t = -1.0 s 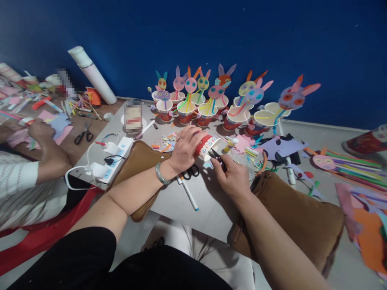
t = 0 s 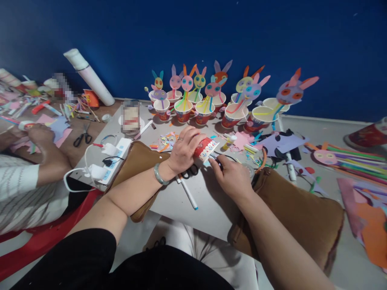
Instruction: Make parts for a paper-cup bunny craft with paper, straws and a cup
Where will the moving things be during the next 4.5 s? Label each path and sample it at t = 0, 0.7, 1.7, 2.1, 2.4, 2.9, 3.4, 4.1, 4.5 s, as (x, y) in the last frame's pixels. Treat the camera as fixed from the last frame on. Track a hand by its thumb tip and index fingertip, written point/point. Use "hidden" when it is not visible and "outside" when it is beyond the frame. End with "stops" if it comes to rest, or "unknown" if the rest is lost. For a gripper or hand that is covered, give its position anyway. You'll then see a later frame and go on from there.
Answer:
small black thread snips: (216, 160) (216, 159) (217, 160) (218, 161) (217, 160) (220, 152) (225, 152) (233, 151) (234, 150)
left hand: (200, 146)/(207, 136) (203, 147)/(206, 134) (201, 146)/(208, 137) (203, 148)/(208, 137) (203, 147)/(207, 136) (206, 150)/(205, 133) (211, 149)/(211, 141) (207, 142)/(208, 137) (201, 131)/(201, 133)
right hand: (210, 160)/(216, 163) (211, 158)/(216, 164) (210, 160)/(216, 163) (211, 160)/(215, 165) (211, 159)/(215, 167) (217, 155)/(221, 165) unknown

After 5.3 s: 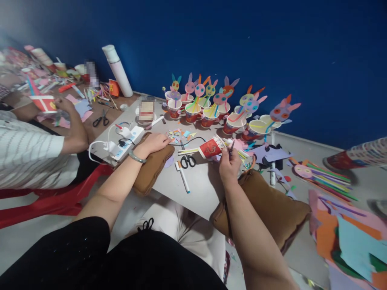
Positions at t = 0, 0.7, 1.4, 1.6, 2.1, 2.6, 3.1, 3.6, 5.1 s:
red and white paper cup: (211, 148) (205, 153) (205, 156) (206, 156) (204, 156) (207, 152) (208, 154) (211, 157) (212, 148)
small black thread snips: (231, 150) (225, 151) (243, 151) (251, 173) (248, 178) (246, 182) (229, 152) (236, 153) (228, 148)
left hand: (171, 139)/(164, 145) (210, 143)/(213, 143) (209, 151)/(206, 152) (209, 149)/(206, 150) (204, 146)/(202, 147) (206, 141)/(203, 142) (212, 144)/(208, 147) (215, 150)/(210, 152) (216, 140)/(212, 143)
right hand: (224, 148)/(222, 152) (218, 150)/(217, 155) (235, 150)/(232, 152) (251, 172)/(253, 173) (250, 180)/(248, 175) (245, 182)/(246, 184) (220, 144)/(225, 157) (229, 144)/(227, 156) (215, 145)/(221, 149)

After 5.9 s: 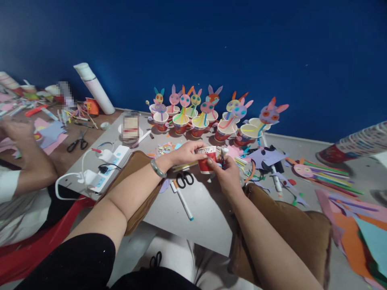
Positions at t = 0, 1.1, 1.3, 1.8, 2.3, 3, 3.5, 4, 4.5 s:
small black thread snips: (223, 160) (214, 161) (215, 162) stops

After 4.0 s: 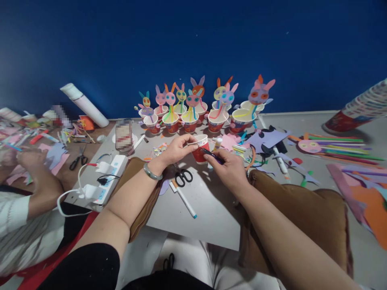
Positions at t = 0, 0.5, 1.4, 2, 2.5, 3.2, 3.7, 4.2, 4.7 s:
small black thread snips: (212, 155) (211, 156) (210, 157) (213, 156) (213, 156) (216, 153) (221, 151) (226, 146) (209, 160)
right hand: (206, 155)/(209, 159) (206, 155)/(211, 156) (204, 158)/(209, 159) (206, 155)/(211, 161) (206, 155)/(213, 162) (208, 151)/(215, 160) (208, 151)/(218, 156) (218, 144)/(221, 157) (206, 150)/(204, 161)

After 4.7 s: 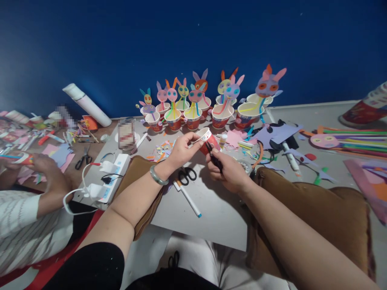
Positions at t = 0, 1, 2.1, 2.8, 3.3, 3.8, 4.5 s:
small black thread snips: (214, 158) (216, 156) (214, 155) (214, 155) (212, 151) stops

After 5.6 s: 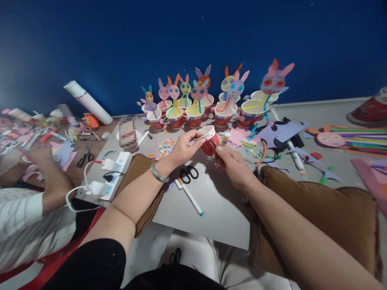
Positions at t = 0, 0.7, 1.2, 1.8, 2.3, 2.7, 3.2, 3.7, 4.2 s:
red and white paper cup: (208, 140) (209, 140) (209, 140) (209, 140) (209, 141) (208, 142) (209, 141) (196, 147) (198, 154)
left hand: (208, 138)/(204, 141) (208, 138)/(205, 140) (209, 139)/(205, 141) (209, 138)/(204, 142) (208, 138)/(204, 141) (209, 139)/(204, 142) (209, 138)/(205, 141) (197, 130)/(196, 136) (203, 138)/(201, 143)

